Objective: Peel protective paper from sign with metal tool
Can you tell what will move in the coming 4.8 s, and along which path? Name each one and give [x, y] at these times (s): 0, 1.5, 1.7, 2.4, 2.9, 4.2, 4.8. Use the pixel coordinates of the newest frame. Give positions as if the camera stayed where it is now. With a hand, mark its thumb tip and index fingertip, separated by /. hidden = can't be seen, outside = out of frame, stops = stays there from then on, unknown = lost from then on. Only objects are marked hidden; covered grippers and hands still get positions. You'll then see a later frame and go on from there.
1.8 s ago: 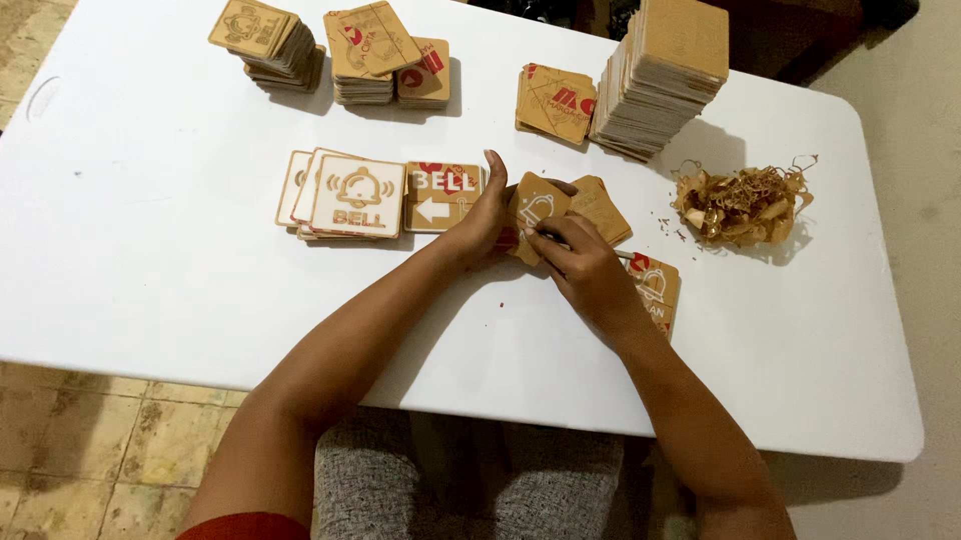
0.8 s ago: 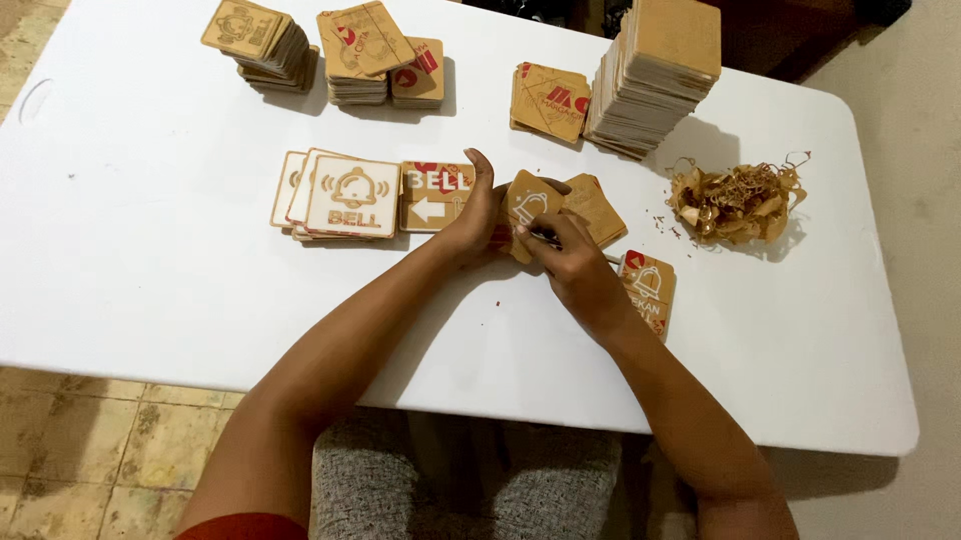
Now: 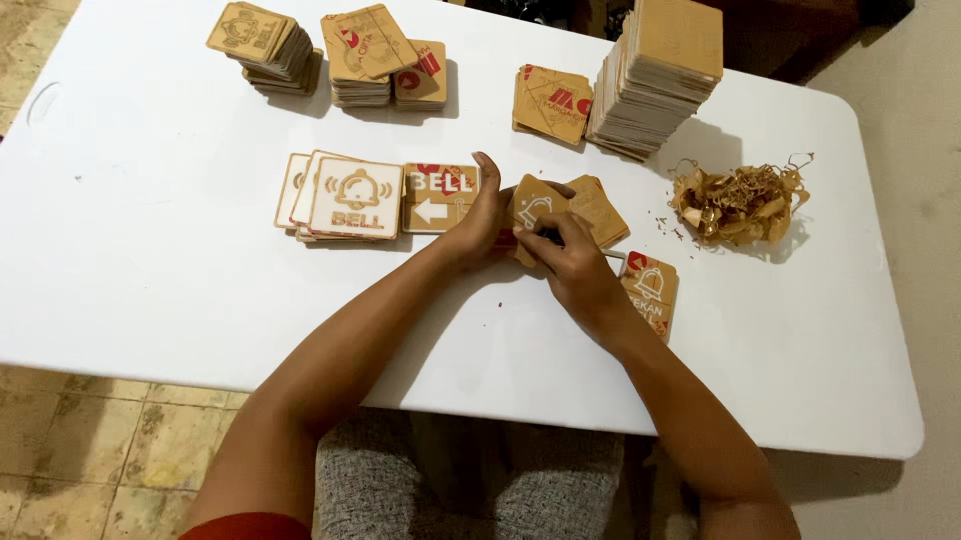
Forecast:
right hand: [538, 249]/[515, 238] [781, 226]/[767, 194] [758, 198]/[755, 170] [534, 247]/[523, 234] [534, 250]/[521, 237] [521, 262]/[508, 244] [746, 221]/[741, 197]

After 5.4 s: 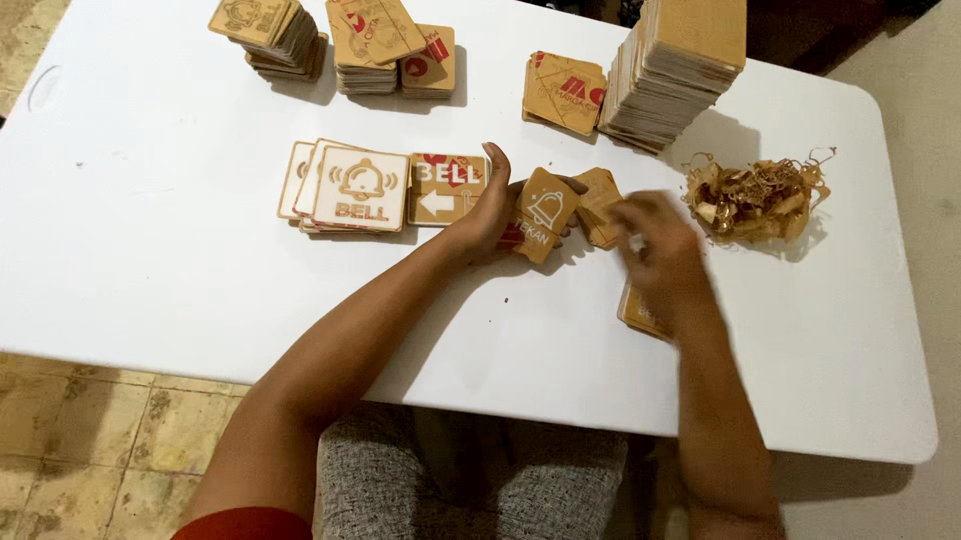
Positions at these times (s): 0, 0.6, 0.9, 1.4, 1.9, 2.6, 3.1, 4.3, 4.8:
right hand: [620, 227]/[609, 206] [559, 262]/[549, 256] [557, 263]/[548, 259] [553, 265]/[545, 260] [555, 267]/[536, 250] [603, 263]/[585, 243] [764, 220]/[750, 184] [550, 264]/[535, 248] [552, 260]/[538, 247]

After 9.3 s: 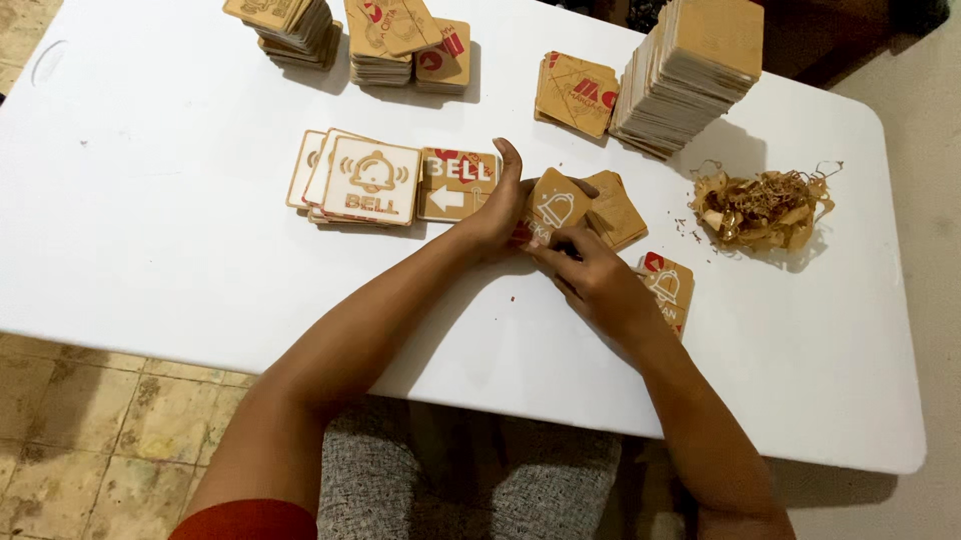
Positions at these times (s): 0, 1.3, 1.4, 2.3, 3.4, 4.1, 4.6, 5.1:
left hand: [499, 131]/[586, 186] [499, 136]/[598, 193] [495, 139]/[586, 192] [507, 138]/[605, 197] [502, 131]/[586, 190] [497, 139]/[587, 193] [499, 137]/[596, 194] [499, 140]/[597, 194]
right hand: [553, 272]/[532, 252] [751, 217]/[752, 191] [694, 217]/[688, 189] [553, 263]/[544, 250] [548, 262]/[533, 245] [566, 267]/[548, 245] [735, 218]/[725, 197] [751, 238]/[747, 206]

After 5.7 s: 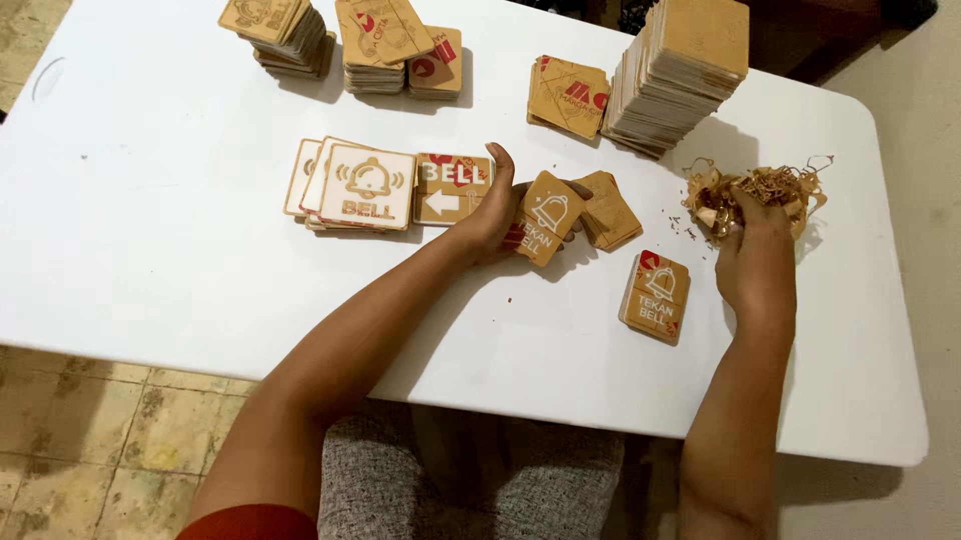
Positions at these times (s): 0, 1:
left hand: [489, 141]/[589, 195] [492, 132]/[570, 184]
right hand: [738, 227]/[738, 187] [521, 267]/[520, 234]

